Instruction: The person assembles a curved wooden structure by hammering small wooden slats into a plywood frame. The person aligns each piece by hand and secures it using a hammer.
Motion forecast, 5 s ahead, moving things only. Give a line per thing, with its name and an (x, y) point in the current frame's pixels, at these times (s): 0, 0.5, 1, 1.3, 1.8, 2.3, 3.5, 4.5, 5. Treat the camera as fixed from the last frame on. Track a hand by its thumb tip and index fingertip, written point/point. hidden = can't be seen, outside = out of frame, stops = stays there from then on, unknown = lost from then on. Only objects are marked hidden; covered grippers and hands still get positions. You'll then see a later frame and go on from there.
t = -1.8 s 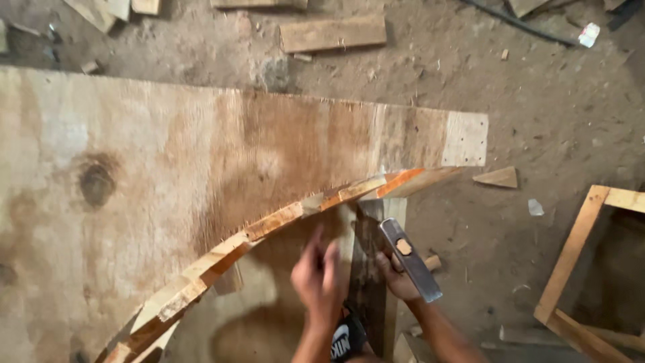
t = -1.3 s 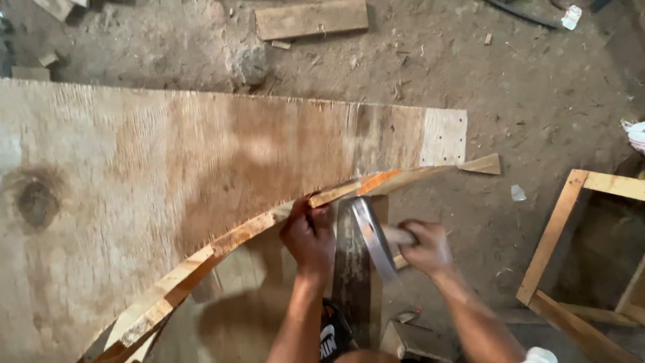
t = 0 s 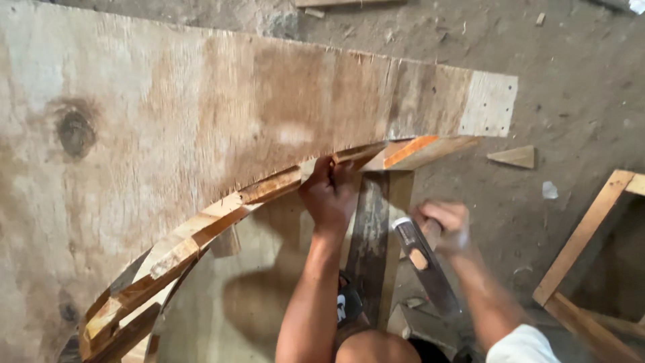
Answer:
steel hammer with wooden handle: (423, 257) (402, 239) (385, 240) (376, 229) (407, 263) (409, 241) (437, 178) (461, 171) (409, 162)
short wooden slat: (359, 153) (356, 158) (354, 161) (355, 164) (344, 170) (350, 164) stops
small steel nail: hidden hidden hidden hidden hidden (361, 249) (360, 140) stops
left hand: (341, 162)/(339, 164) (341, 164)/(340, 161) (321, 174)/(325, 168) (336, 171)/(337, 180) (331, 187)/(329, 192) (363, 249)/(363, 235) (351, 147)/(365, 136) (322, 188)/(329, 194) (334, 181)/(335, 181)
right hand: (416, 214)/(417, 210) (404, 212)/(408, 211) (397, 216)/(397, 206) (395, 206)/(396, 200) (396, 223)/(397, 223) (368, 247)/(364, 241) (454, 265)/(436, 235) (478, 265)/(458, 225) (480, 246)/(469, 229)

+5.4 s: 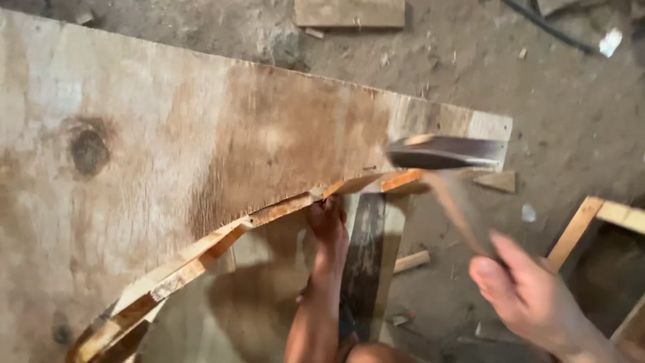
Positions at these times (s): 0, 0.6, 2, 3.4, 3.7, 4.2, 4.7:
steel hammer with wooden handle: (441, 184) (491, 182) (496, 173) (431, 202) (435, 160) (439, 176) (429, 184)
small steel nail: hidden hidden hidden (367, 249) (380, 218) (391, 159) (390, 157)
left hand: (333, 192)/(333, 192) (333, 185)/(331, 188) (334, 193)/(332, 201) (371, 257)/(369, 247) (388, 215)/(390, 209) (393, 157)/(405, 150) (400, 158)/(397, 154)
right hand: (481, 268)/(479, 242) (491, 272)/(483, 248) (459, 241)/(462, 239) (381, 246)/(379, 247) (396, 220)/(387, 225) (441, 254)/(423, 230) (466, 280)/(463, 234)

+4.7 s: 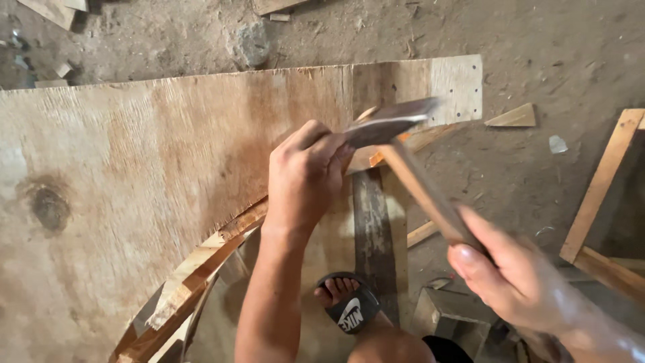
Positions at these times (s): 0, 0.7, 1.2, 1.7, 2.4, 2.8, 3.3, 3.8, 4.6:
steel hammer with wooden handle: (399, 161) (421, 141) (434, 138) (486, 151) (636, 251) (623, 242) (424, 154) (569, 74) (558, 88)
left hand: (350, 145)/(345, 142) (331, 183)/(329, 184) (328, 166)/(332, 156) (321, 211)/(325, 209) (320, 180)/(328, 190) (321, 180)/(330, 182) (322, 184)/(332, 183) stops
right hand: (456, 256)/(448, 205) (441, 231)/(435, 215) (440, 222)/(431, 190) (496, 245)/(490, 232) (509, 238)/(496, 217) (489, 222)/(484, 195) (455, 234)/(455, 233) (540, 267)/(544, 275) (504, 247)/(517, 256)

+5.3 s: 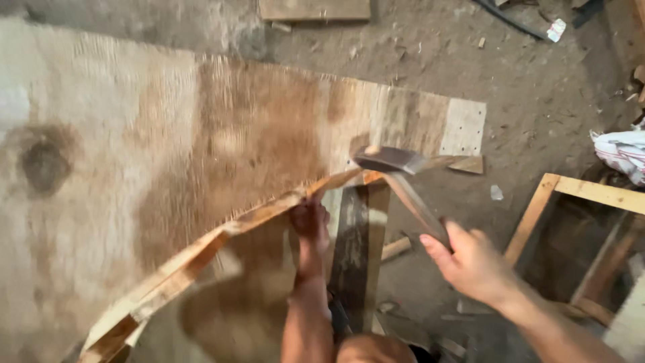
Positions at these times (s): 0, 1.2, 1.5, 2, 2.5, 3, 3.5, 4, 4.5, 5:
steel hammer with wooden handle: (397, 182) (396, 183) (424, 188) (396, 198) (406, 214) (397, 177) (393, 183) (423, 214) (359, 228) (395, 177)
left hand: (313, 199)/(315, 209) (309, 196)/(319, 199) (320, 212)/(315, 205) (340, 179)/(330, 199) (354, 174)/(347, 159) (348, 179)/(340, 173) (341, 183)/(342, 184) (333, 219)/(318, 201) (349, 243)/(359, 235) (348, 250)/(345, 242)
right hand: (431, 241)/(446, 250) (431, 226)/(439, 221) (410, 245)/(413, 247) (389, 253)/(394, 257) (401, 257)/(400, 256) (418, 238)/(427, 240) (398, 230)/(407, 233) (384, 242)/(385, 246) (358, 270)/(352, 256) (357, 245)/(353, 242)

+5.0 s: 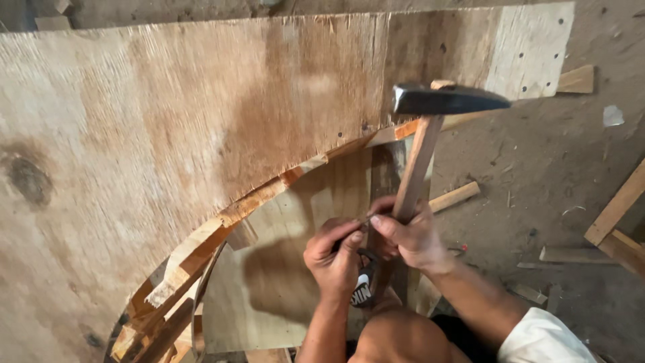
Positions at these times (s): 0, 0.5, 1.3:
steel hammer with wooden handle: (428, 131) (425, 130) (401, 173)
small steel nail: (365, 221) (340, 147) (320, 145)
left hand: (362, 229)/(358, 221) (333, 141)/(329, 134) (317, 148)/(316, 140)
right hand: (378, 219)/(374, 215) (402, 214)/(398, 212) (462, 305)/(462, 278)

